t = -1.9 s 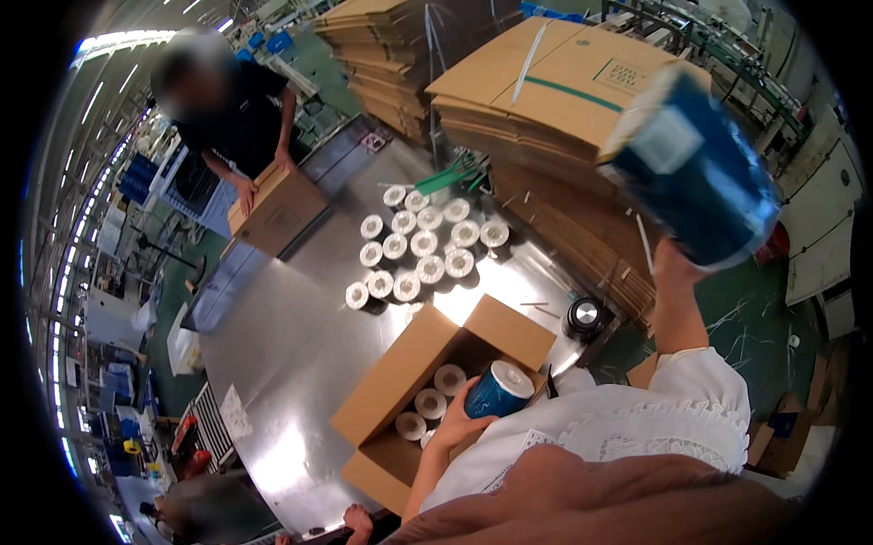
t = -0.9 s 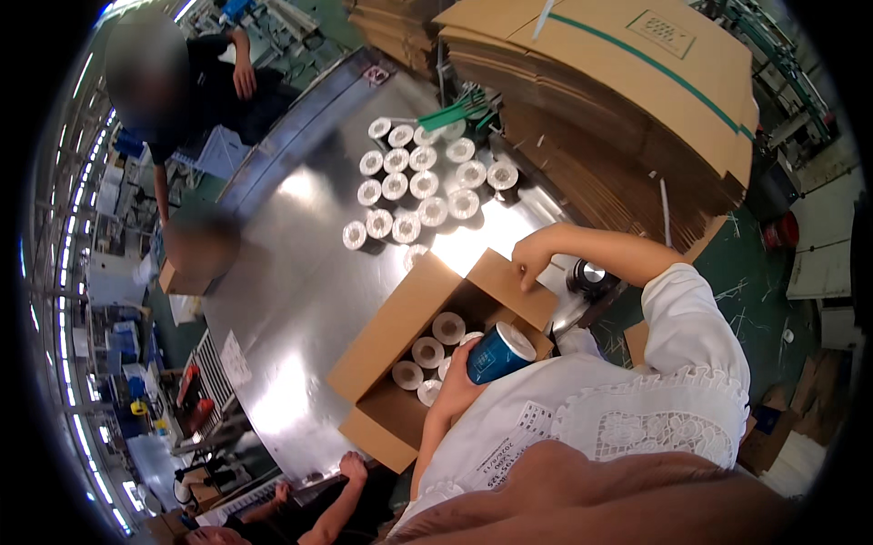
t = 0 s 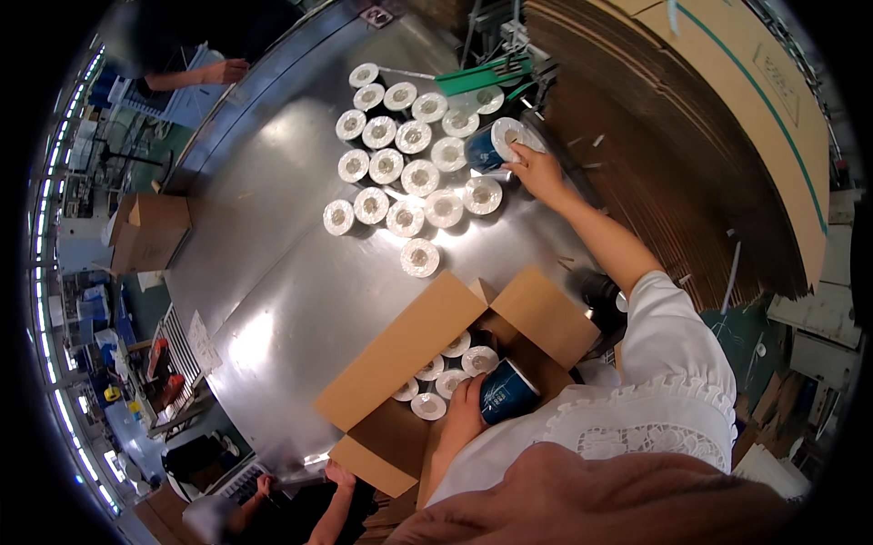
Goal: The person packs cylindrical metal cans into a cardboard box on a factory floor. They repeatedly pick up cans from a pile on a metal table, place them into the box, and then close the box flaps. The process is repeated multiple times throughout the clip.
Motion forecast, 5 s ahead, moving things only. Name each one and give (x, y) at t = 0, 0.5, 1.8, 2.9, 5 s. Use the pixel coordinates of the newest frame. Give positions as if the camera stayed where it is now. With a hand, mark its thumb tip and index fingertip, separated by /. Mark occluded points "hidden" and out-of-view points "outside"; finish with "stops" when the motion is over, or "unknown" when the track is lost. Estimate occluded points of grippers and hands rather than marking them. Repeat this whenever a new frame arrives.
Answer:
blue wrapped roll: (506, 392) (508, 389) (489, 389) (434, 411) hidden
blue wrapped roll: (496, 144) (658, 194) (515, 234) (450, 395) hidden
left hand: (504, 416)/(484, 374) (508, 410)/(485, 373) (503, 407)/(461, 386) (450, 415)/(408, 406) (418, 289)/(392, 283)
right hand: (506, 166)/(511, 145) (594, 206)/(602, 174) (519, 233)/(516, 216) (521, 379)/(482, 373) (468, 241)/(451, 220)

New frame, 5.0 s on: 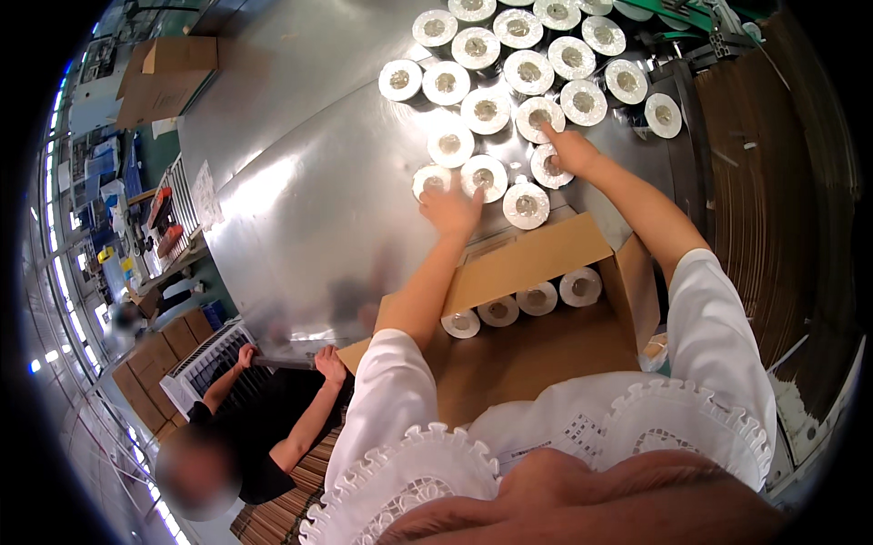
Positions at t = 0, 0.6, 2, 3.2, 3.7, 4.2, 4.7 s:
pair of blue wrapped rolls: (460, 183) (369, 353) hidden (417, 339) stops
pair of blue wrapped rolls: (546, 142) (760, 232) hidden (458, 327) stops
pair of blue wrapped rolls: hidden hidden (452, 140) (509, 285) (506, 299) (503, 318) (500, 313)
pair of blue wrapped rolls: hidden hidden (566, 158) hidden (606, 166) (548, 326) (553, 304)
left hand: (481, 192)/(452, 175) (330, 338)/(332, 315) (473, 136)/(443, 128) (517, 303)/(525, 285) (514, 317)/(518, 297) (513, 317)/(516, 291) (503, 326)/(507, 307)
right hand: (556, 160)/(544, 129) (751, 278)/(779, 235) (563, 175)/(560, 148) (616, 191)/(623, 166) (601, 195)/(611, 173) (609, 365)/(607, 346) (547, 320)/(532, 303)

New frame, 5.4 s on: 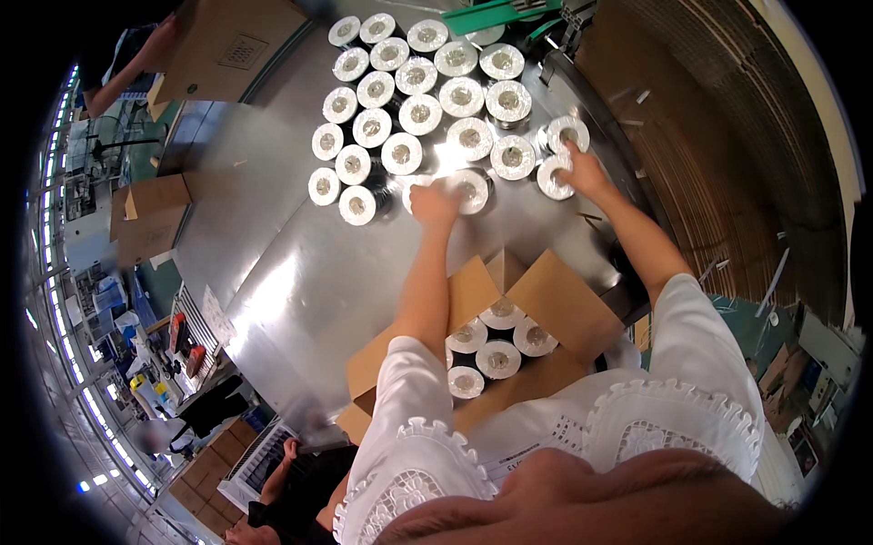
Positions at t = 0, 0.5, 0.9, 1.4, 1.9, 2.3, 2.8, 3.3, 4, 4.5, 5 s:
open cardboard box: (491, 347) (491, 347) (491, 347) (491, 347) (491, 347) (491, 347) (491, 347) (491, 347) (454, 354) (432, 356) (430, 340)
pair of blue wrapped rolls: (445, 195) (418, 414) (402, 415) (426, 392) (426, 392) (426, 392) (426, 392) (426, 392) hidden hidden hidden
pair of blue wrapped rolls: (562, 157) (516, 282) (432, 399) hidden hidden hidden (416, 430) stops
pair of blue wrapped rolls: (341, 196) (341, 196) (341, 196) (341, 196) (341, 203) (341, 231) (443, 476) (443, 538) stops
pair of blue wrapped rolls: hidden hidden (510, 144) (510, 144) (525, 156) (528, 153) (498, 232) (508, 310) (517, 312) hidden hidden
left hand: (461, 191)/(440, 179) (383, 419)/(382, 401) (414, 429)/(410, 414) (353, 219)/(343, 195) (364, 205)/(349, 185) (358, 225)/(344, 215) (467, 397)/(465, 384) (422, 409)/(391, 395) (447, 433)/(444, 427) (401, 396)/(399, 397) (349, 336)/(333, 330)
right hand: (560, 174)/(569, 139) (568, 315)/(552, 285) (448, 403)/(426, 382) (521, 173)/(519, 138) (528, 173)/(531, 123) (527, 171)/(526, 133) (552, 283)/(536, 217) (534, 330)/(521, 295) (550, 259)/(562, 237) (476, 318)/(476, 304) (515, 326)/(521, 270)

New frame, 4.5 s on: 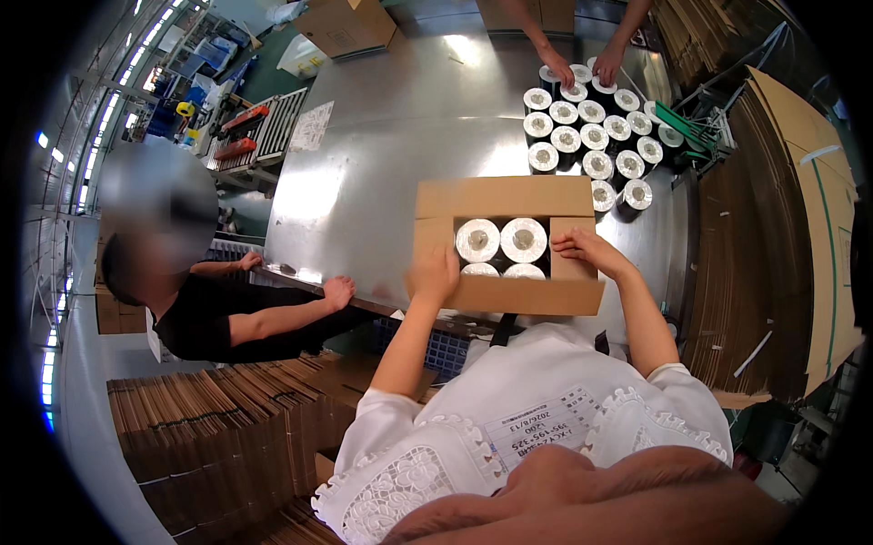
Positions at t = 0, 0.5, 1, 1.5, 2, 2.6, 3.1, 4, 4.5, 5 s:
open cardboard box: (507, 248) (509, 242) (474, 246) (381, 198) (315, 134) stops
flattened cardboard box: (816, 211) (816, 211) (816, 211) (816, 211) (816, 211) (812, 204) (804, 224) (489, 265) (505, 263) (507, 279)
left hand: (458, 254)/(452, 257) (473, 183)/(465, 172) (447, 240)/(433, 218) (430, 234)/(420, 202) (470, 213)/(463, 182) (448, 309)/(434, 290) (547, 252)/(534, 212) (371, 292)/(339, 281) (417, 260)/(393, 235) (391, 242)/(370, 240)
right hand: (570, 237)/(566, 239) (572, 279)/(595, 258) (554, 260)/(548, 259) (548, 286)/(543, 291) (716, 145)/(721, 145) (742, 76)/(755, 75) (727, 170)/(731, 144) (646, 260)/(658, 258) (610, 287)/(605, 259) (611, 316)/(595, 319)

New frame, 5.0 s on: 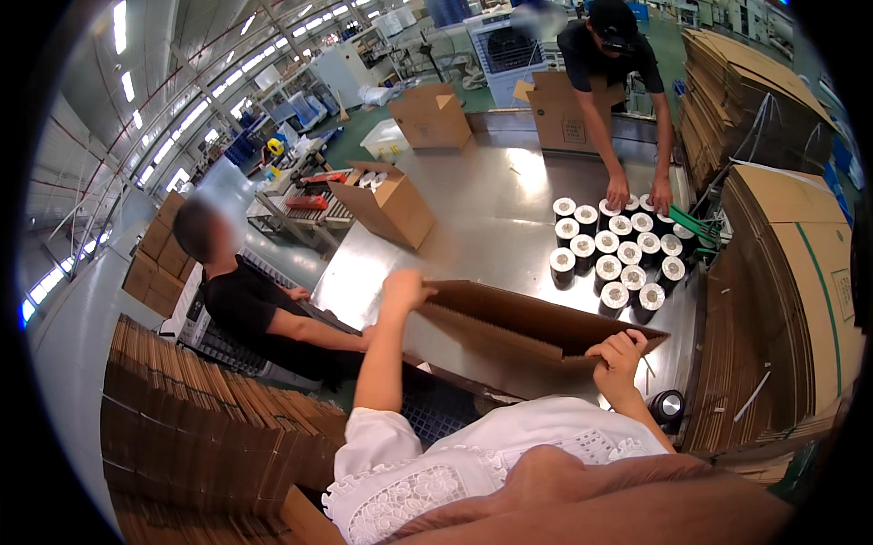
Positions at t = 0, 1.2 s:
flattened cardboard box: (525, 331) (552, 314)
left hand: (437, 288)/(420, 285) (538, 323)/(526, 324)
right hand: (608, 358)/(594, 356) (624, 304)/(623, 290)

